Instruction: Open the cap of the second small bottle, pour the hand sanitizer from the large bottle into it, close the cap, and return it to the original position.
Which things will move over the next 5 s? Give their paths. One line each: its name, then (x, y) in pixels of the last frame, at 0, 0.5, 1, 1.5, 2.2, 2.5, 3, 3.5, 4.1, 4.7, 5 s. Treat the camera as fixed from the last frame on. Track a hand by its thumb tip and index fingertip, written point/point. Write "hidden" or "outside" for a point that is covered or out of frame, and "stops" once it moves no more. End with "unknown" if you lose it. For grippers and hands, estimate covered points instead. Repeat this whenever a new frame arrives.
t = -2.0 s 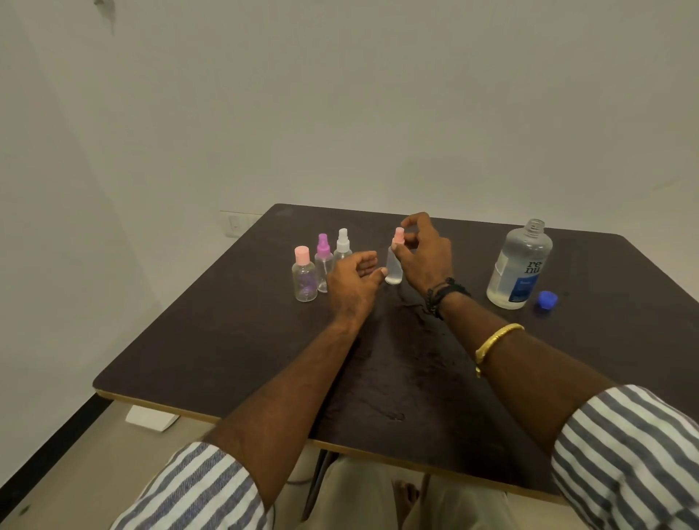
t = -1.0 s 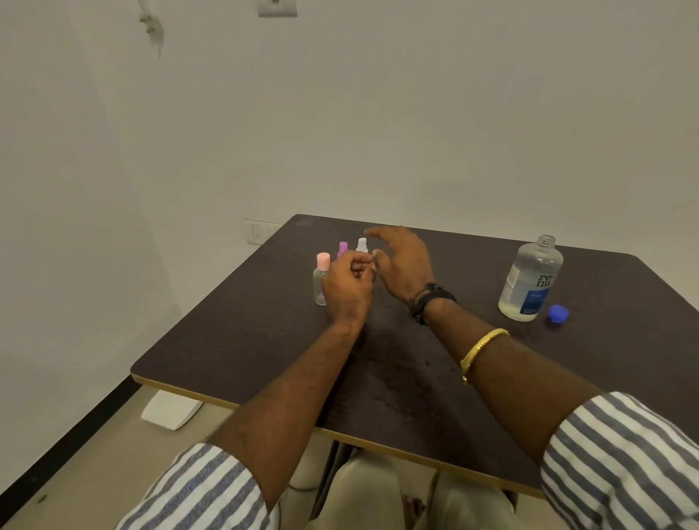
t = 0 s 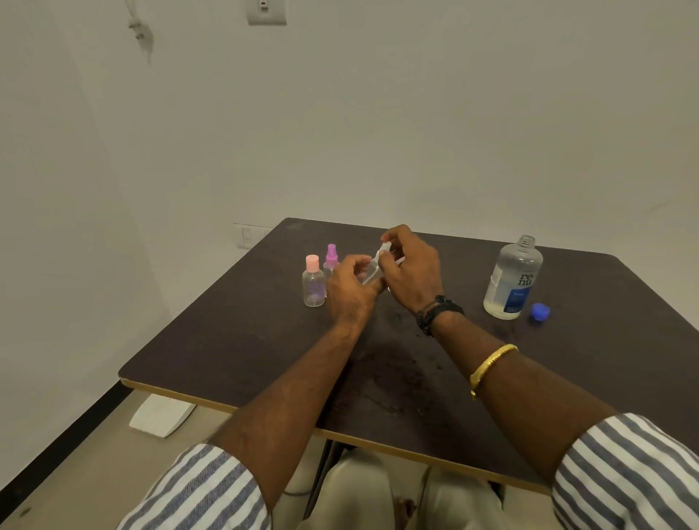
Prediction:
small clear bottle for white nozzle: (371, 272) (420, 292) (449, 299) stops
white spray nozzle with tube: (383, 251) (422, 263) (446, 268) (452, 267) (454, 272) (453, 271) (456, 268) (469, 249) (491, 245) (473, 307) (473, 310)
left hand: (389, 270)/(369, 261) (426, 285)/(413, 275) (448, 287)/(442, 284) (454, 288)/(446, 282) (452, 292)/(450, 290) (447, 291)/(445, 283) (454, 285)/(445, 278) (460, 293)/(443, 281) stops
right hand: (385, 251)/(384, 243) (405, 266)/(420, 256) (437, 273)/(448, 251) (445, 274)/(463, 242) (438, 275)/(464, 243) (442, 277)/(461, 242) (449, 277)/(456, 239) (466, 251)/(479, 216) (490, 243)/(497, 217) (463, 298)/(472, 300) (464, 302)/(474, 301)

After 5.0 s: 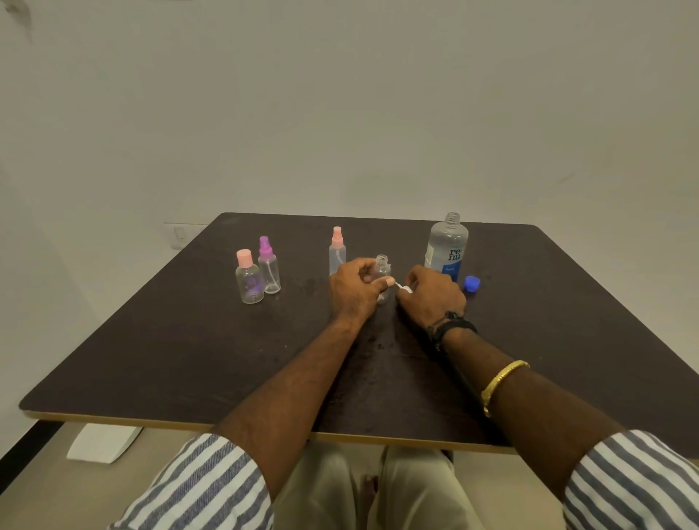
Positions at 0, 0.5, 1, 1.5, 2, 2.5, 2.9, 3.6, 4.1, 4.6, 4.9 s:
large clear bottle with blue label: (447, 252) (442, 253) (442, 251) (423, 254) (417, 253) (421, 253) (423, 251) (426, 247) stops
right hand: (400, 283)/(410, 281) (430, 245)/(450, 220) (429, 252)/(462, 221) (420, 268)/(420, 224) (425, 270)/(402, 234) (425, 271)/(399, 237) (423, 268)/(399, 237) (432, 263)/(402, 236) stops

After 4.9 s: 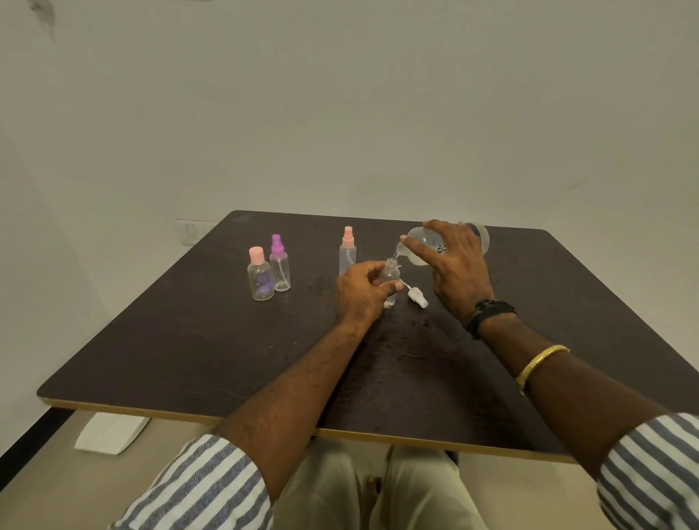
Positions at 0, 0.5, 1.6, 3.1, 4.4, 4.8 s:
large clear bottle with blue label: (444, 244) (441, 244) (442, 245) (449, 254) (446, 263) (446, 263)
right hand: (444, 261)/(415, 234) (441, 261)/(412, 235) (445, 263)/(411, 237) (437, 258)/(463, 217) (406, 276)/(416, 275) (409, 289)/(412, 283)

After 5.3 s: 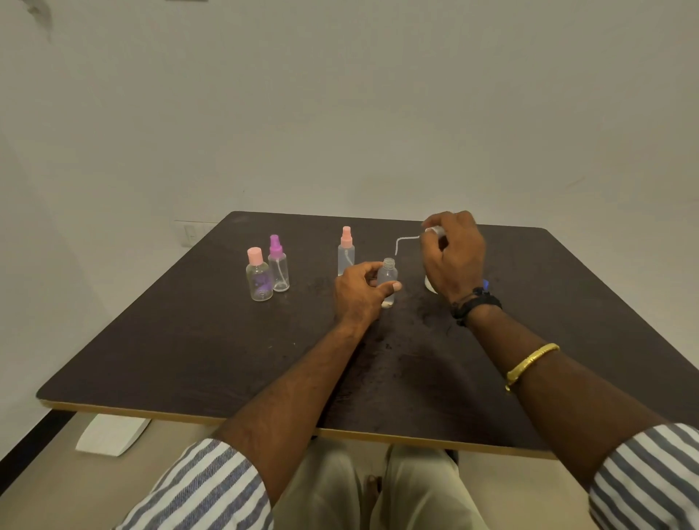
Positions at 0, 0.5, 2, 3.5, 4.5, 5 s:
white spray nozzle with tube: (435, 232) (433, 228) (391, 252) stops
right hand: (433, 231)/(428, 229) (436, 227)/(425, 228) (379, 255)/(389, 243) stops

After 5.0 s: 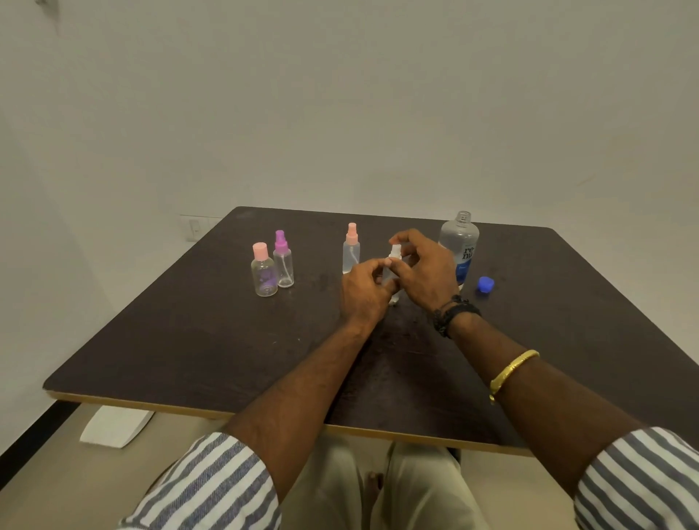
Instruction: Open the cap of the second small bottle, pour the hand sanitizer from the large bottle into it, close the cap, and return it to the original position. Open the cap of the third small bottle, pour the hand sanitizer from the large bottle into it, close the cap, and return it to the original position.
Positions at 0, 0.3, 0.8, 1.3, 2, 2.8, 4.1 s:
small clear bottle for white nozzle: (392, 281) (376, 271) (336, 262) (334, 262) hidden hidden (335, 265)
white spray nozzle with tube: (395, 252) (378, 243) (336, 239) stops
small clear bottle for purple nozzle: (284, 268) (284, 268) (284, 268) (284, 268) (289, 267) (294, 265) (390, 270)
purple spray nozzle with tube: (281, 239) (281, 239) (281, 239) (281, 239) (281, 239) (300, 250) (395, 238)
left hand: (404, 275)/(393, 266) (394, 262)/(378, 256) (350, 259)/(333, 248) (346, 261)/(328, 250) (301, 255)/(289, 247) (300, 252)/(289, 256) (398, 258)/(386, 257)
right hand: (387, 257)/(393, 241) (382, 251)/(393, 229) (363, 262)/(361, 249) (355, 266)/(356, 253) (311, 251)/(293, 223) (305, 246)/(305, 243) (388, 244)/(402, 218)

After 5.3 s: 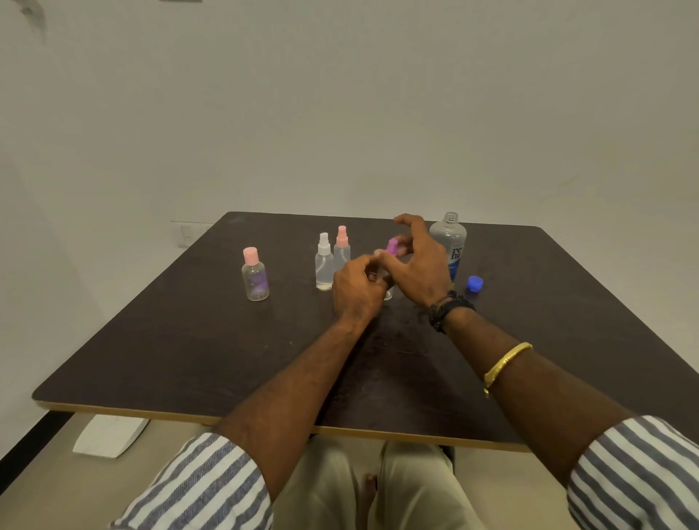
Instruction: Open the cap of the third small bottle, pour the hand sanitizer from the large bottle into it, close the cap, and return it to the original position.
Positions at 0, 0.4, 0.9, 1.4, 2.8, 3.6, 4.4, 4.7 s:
large clear bottle with blue label: (450, 252) (450, 252) (450, 252) hidden (444, 254) (428, 249) (432, 249) (433, 247)
purple spray nozzle with tube: (392, 247) (393, 249) (396, 243) (429, 236) (409, 307) stops
right hand: (379, 250)/(397, 220) (376, 252)/(395, 222) (392, 248)/(397, 219) (419, 232)/(418, 226) (425, 248)/(472, 219) (417, 260)/(428, 218) (433, 266)/(409, 233) (435, 267)/(408, 234)

